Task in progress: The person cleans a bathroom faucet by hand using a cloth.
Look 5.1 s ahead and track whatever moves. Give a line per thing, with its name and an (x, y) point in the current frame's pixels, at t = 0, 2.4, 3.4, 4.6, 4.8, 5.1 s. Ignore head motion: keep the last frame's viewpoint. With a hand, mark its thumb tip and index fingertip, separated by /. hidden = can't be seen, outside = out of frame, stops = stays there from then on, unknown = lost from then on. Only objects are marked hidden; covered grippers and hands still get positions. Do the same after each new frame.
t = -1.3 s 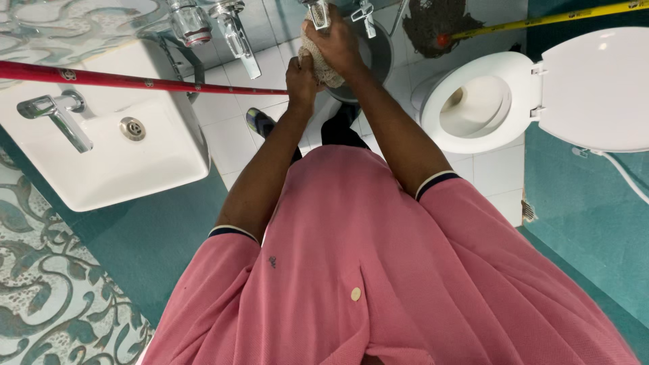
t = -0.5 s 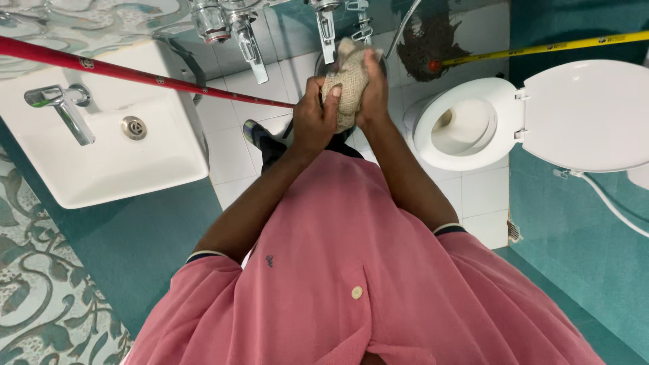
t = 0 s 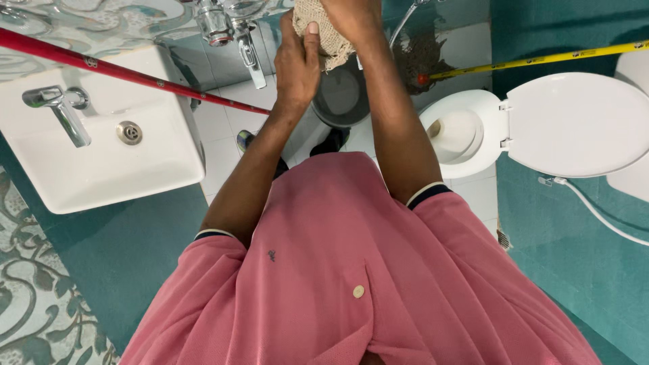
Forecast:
beige woven cloth: (324, 32) (403, 2) (321, 82) (293, 61) (283, 64) (279, 78)
left hand: (311, 28)/(298, 11) outside (322, 73)/(319, 68) (286, 70)/(282, 68) (274, 73)/(272, 69) (271, 98)/(267, 91)
right hand: outside/(326, 1) outside (339, 75)/(325, 71) (295, 62)/(311, 54) (282, 65)/(294, 52) (278, 82)/(284, 71)

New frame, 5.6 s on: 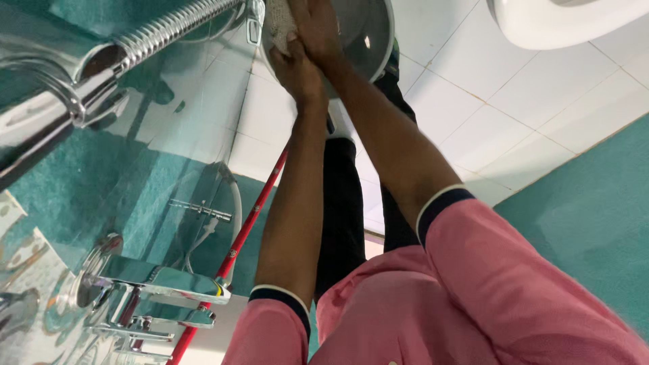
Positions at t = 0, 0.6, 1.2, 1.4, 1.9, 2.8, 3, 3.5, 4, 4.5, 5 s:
beige woven cloth: (281, 22) (303, 41) (372, 37) (255, 40) (301, 34) (323, 25) (233, 64) (310, 39) (303, 48) (88, 169) (217, 66)
left hand: (292, 36)/(286, 39) (318, 68)/(303, 61) (417, 155)/(389, 144) (267, 101)/(254, 87) (331, 84)/(293, 73) (334, 102)/(319, 84) (248, 97)/(235, 88) (333, 105)/(311, 93) (312, 88)/(302, 83) (69, 199)/(73, 190) (129, 112)/(125, 106)
right hand: (291, 4)/outside (311, 44)/(309, 16) outside outside outside outside (242, 37)/outside (320, 33)/outside (298, 29)/(316, 39) (52, 193)/outside outside

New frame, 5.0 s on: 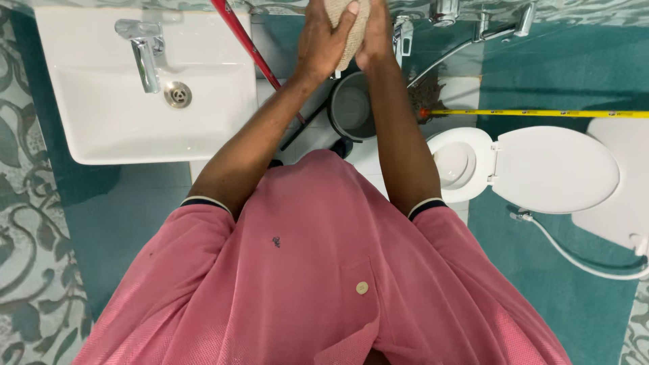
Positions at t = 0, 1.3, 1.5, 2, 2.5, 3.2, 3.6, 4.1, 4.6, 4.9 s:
beige woven cloth: (348, 28) (323, 26) (228, 50) (79, 7) (115, 21) (125, 43) (123, 58) (80, 9) (113, 81) (209, 81)
left hand: (353, 5)/outside (305, 48)/(291, 13) (210, 73)/(193, 39) (63, 17)/(51, 4) (95, 34)/(98, 22) (113, 49)/(118, 46) (111, 65)/(111, 58) (92, 17)/(92, 21) (107, 102)/(94, 90) (168, 90)/(154, 67)
right hand: outside (339, 9)/(336, 9) (248, 30)/(240, 30) outside (112, 41)/(130, 12) (110, 41)/(120, 36) (109, 55)/(126, 50) (83, 18)/outside (113, 95)/(120, 78) (213, 97)/(223, 75)

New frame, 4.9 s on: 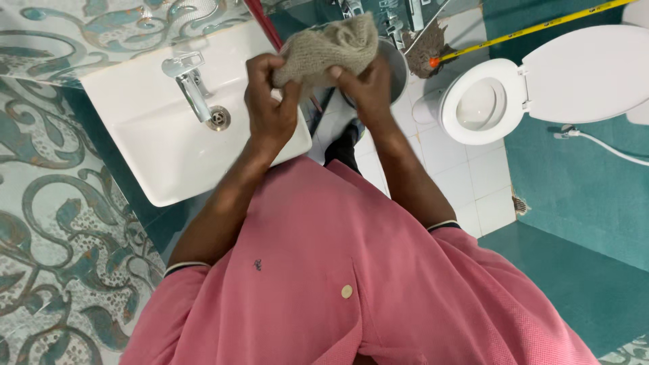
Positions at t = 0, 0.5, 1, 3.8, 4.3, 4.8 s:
beige woven cloth: (327, 53) outside outside outside outside outside
left hand: (292, 78)/(279, 57) outside outside outside outside outside
right hand: (333, 68)/(331, 46) outside outside outside unknown

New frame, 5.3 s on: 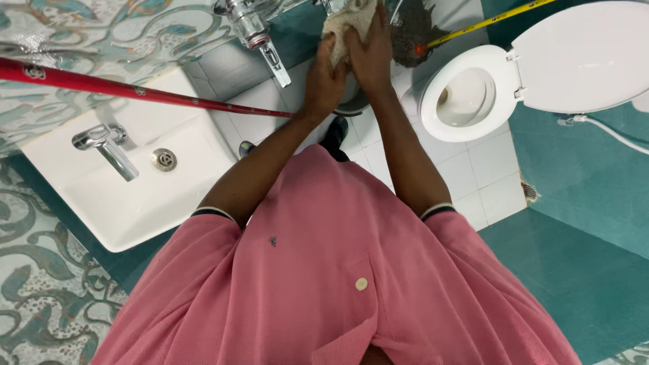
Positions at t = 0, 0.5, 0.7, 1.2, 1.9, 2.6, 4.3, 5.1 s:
beige woven cloth: (349, 24) (296, 28) (320, 32) (345, 69) (267, 57) (338, 88) (353, 84) (305, 71)
left hand: (346, 59)/(333, 35) (320, 52)/(301, 30) (329, 64)/(307, 39) (339, 103)/(330, 78) (288, 72)/(267, 57) (329, 121)/(317, 99) (364, 91)/(354, 77) (309, 88)/(297, 65)
right hand: (353, 35)/(365, 15) (298, 21)/(306, 21) (313, 35)/(327, 23) (335, 77)/(339, 69) (264, 53)/(271, 50) (324, 96)/(334, 84) unknown

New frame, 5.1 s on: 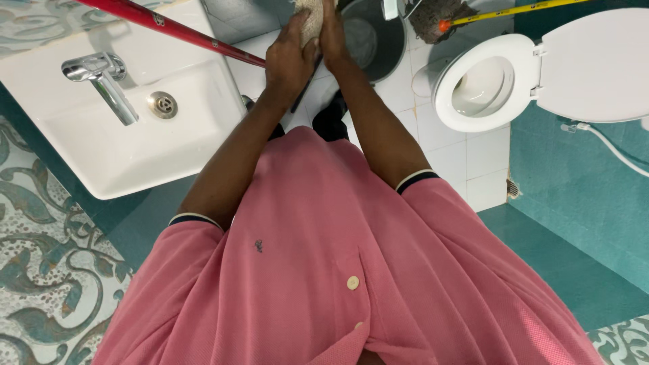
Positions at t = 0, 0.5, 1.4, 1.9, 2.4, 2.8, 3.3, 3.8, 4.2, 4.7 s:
beige woven cloth: (310, 18) (325, 37) (286, 18) (344, 63) (360, 75) (373, 84) (413, 16) (378, 44) (352, 65) (162, 22)
left hand: (313, 40)/(303, 9) (325, 61)/(316, 39) (295, 30)/(284, 16) (338, 103)/(330, 86) (361, 28)/(352, 9) (364, 124)/(358, 101) (396, 52)/(383, 21) outside (338, 104)/(326, 78) (161, 26)/(161, 25)
right hand: (329, 1)/(313, 5) (337, 21)/(337, 18) outside (340, 67)/(355, 47) (356, 3)/outside (367, 91)/(370, 80) (421, 5)/outside unknown

